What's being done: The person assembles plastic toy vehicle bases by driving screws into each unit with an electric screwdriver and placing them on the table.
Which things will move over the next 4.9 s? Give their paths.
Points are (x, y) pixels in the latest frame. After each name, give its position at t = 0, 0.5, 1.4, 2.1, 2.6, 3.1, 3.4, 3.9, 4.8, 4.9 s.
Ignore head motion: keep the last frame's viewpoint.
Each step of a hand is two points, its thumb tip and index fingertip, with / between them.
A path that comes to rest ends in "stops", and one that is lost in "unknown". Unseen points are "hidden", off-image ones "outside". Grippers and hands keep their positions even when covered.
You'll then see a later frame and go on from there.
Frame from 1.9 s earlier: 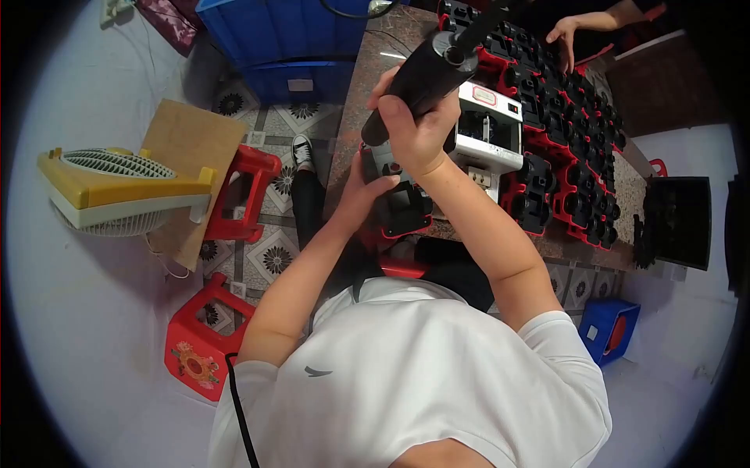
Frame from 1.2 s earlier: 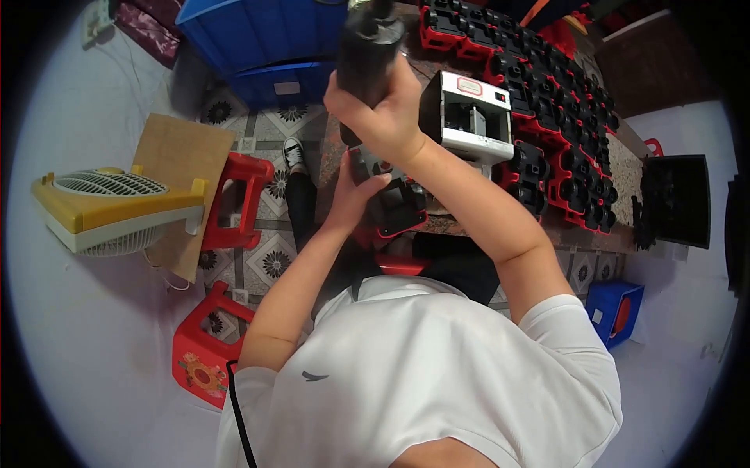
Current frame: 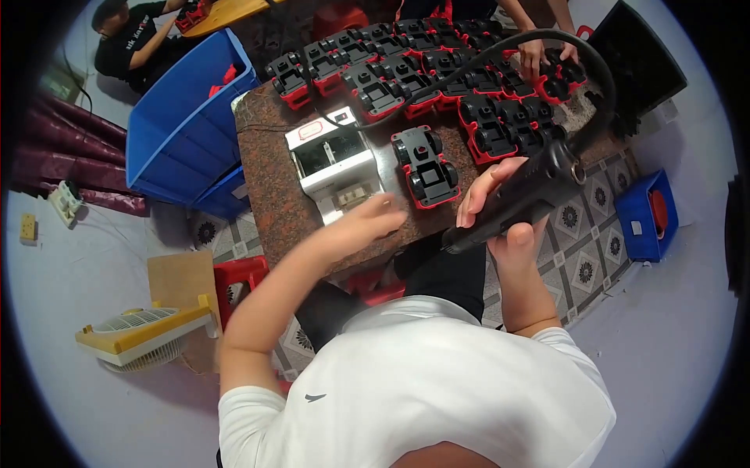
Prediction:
black electric screwdriver: (516, 199) (523, 206) (377, 185) (352, 160) (324, 193) (305, 205) (305, 200) (361, 178) (356, 185) (360, 190)
black and red toy vehicle base: (424, 166) (431, 184) (292, 232) (293, 230) (299, 235) stops
left hand: (401, 217)/(395, 201) (429, 182)/(427, 180) (281, 231)/(276, 224) (286, 226)/(279, 217) (294, 230)/(285, 218) (294, 231)/(282, 218) unknown
right hand: (518, 237)/(493, 165) (515, 245)/(494, 174) (352, 211)/(367, 161) (336, 170)/(342, 142) (306, 222)/(308, 171) (287, 243)/(288, 194) (285, 242)/(284, 196) (347, 197)/(357, 143) (347, 212)/(351, 152) (348, 217)/(355, 154)

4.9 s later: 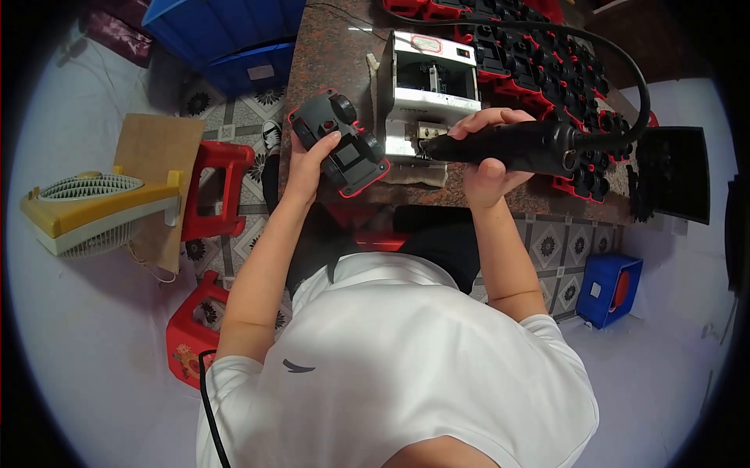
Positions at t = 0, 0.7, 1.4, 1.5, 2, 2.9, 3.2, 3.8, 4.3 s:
black electric screwdriver: (504, 146) (471, 95) (363, 152) (377, 144) (492, 121) (477, 93) (432, 36) (359, 38) (333, 38)
black and red toy vehicle base: (339, 143) (336, 144) (323, 130) (325, 128) (335, 145) (337, 145) (345, 165) stops
left hand: (335, 135)/(323, 117) (334, 135)/(320, 116) (337, 133)/(322, 117) (336, 133)/(319, 119) (333, 137)/(322, 117) (333, 138)/(321, 117) (341, 154)/(329, 131) (343, 158)/(322, 126) (344, 160)/(322, 128)
right hand: (484, 167)/(507, 105) (473, 62)/(460, 61) (307, 225)/(320, 132) (317, 213)/(332, 126) (472, 161)/(463, 76) (469, 75)/(465, 61) (425, 26)/(420, 2) (312, 68)/(340, 30) (297, 73)/(324, 23)

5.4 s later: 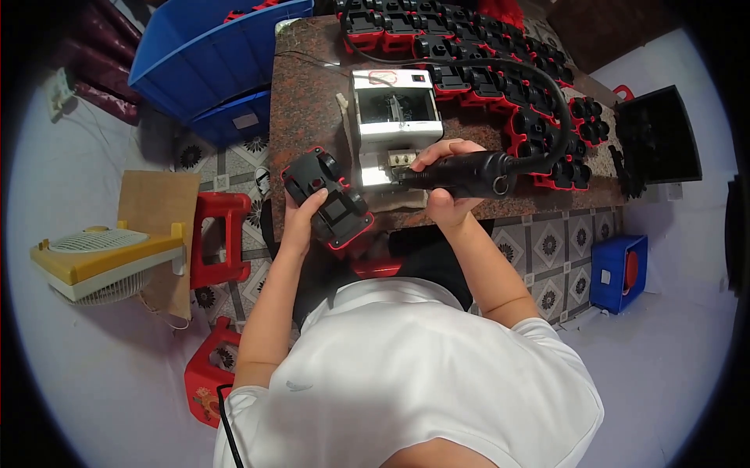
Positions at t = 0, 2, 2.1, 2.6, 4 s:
black electric screwdriver: (459, 174) (367, 101) (455, 174) (494, 216) (495, 164)
black and red toy vehicle base: (328, 199) (304, 196) (247, 149) (208, 2) hidden
black and red toy vehicle base: (363, 26) (363, 26) (363, 26) (363, 26) (307, 186)
left hand: (322, 194)/(312, 175) (299, 186)/(289, 165) (238, 137)/(247, 128) (289, 74)/(289, 76) (287, 176)/(291, 175)
right hand: (431, 196)/(455, 141) (366, 121)/(346, 67) (433, 221)/(430, 144) (476, 248)/(473, 199) (491, 201)/(483, 168)

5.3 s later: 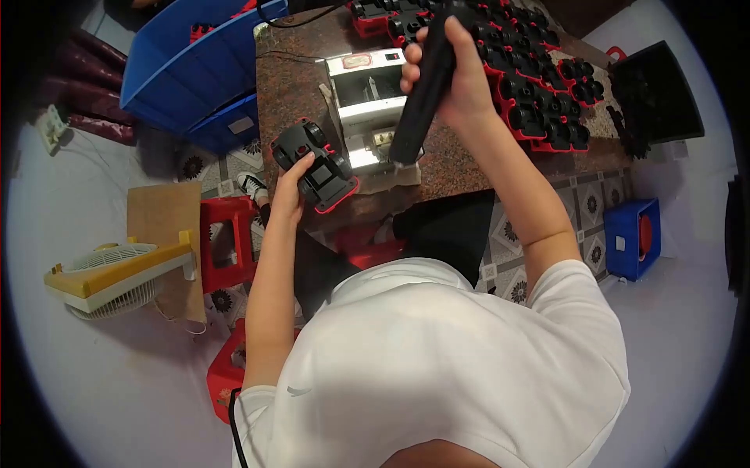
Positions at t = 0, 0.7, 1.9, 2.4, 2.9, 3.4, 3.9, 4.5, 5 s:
black electric screwdriver: (429, 84) (457, 111) (435, 126) (449, 115) (440, 163) (427, 116) (453, 133) (446, 110) (448, 130)
right hand: (450, 22)/(423, 35) (448, 109)/(458, 78) (394, 139)/(418, 100) (432, 119)/(449, 76) (404, 196)/(426, 126) (397, 132)/(411, 90) (449, 158)/(456, 98) (412, 117)/(439, 73) (425, 146)/(447, 93)

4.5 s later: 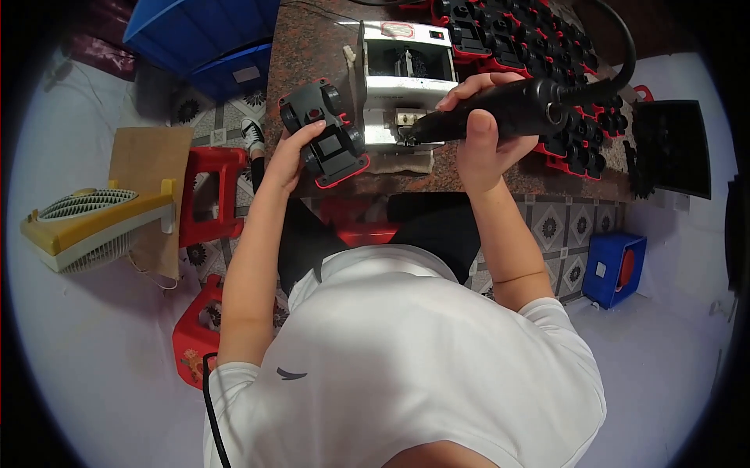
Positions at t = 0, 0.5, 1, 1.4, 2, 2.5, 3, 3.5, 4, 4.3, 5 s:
black electric screwdriver: (495, 113) (491, 135) (470, 101) (478, 111) (447, 98) (395, 88) (377, 75) (496, 133) (482, 133) (447, 109) (343, 125)
right hand: (456, 111)/(496, 70) (464, 147)/(497, 94) (427, 117)/(458, 63) (441, 118)/(468, 74) (433, 101)/(444, 54) (341, 127)/(355, 71) (326, 119)/(341, 62) (479, 150)/(506, 85) (453, 141)/(479, 92) (438, 84)/(437, 58) (300, 169)/(297, 115)

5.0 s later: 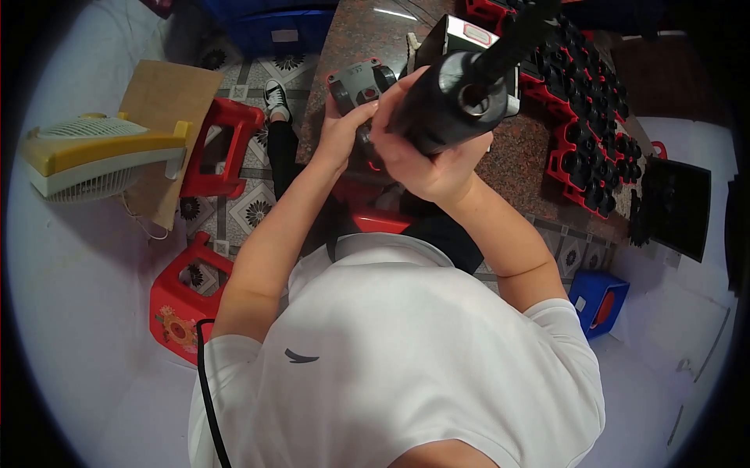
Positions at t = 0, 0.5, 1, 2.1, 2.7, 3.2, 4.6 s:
black electric screwdriver: (443, 108) (564, 132) (542, 135) (451, 10) (576, 85) (550, 150) outside
black and red toy vehicle base: (364, 105) (369, 114) (371, 121) (376, 132) (375, 129) (376, 127) (382, 133)
left hand: (375, 105)/(360, 82) (368, 106)/(356, 87) (373, 112)/(366, 94) (378, 123)/(370, 98) (375, 121)/(366, 98) (377, 119)/(367, 99) (382, 121)/(367, 96)
right hand: (380, 137)/(401, 82) (549, 131)/(574, 80) (510, 124)/(542, 100) outside (572, 70)/(578, 38) (534, 151)/(558, 111) (341, 9)/outside

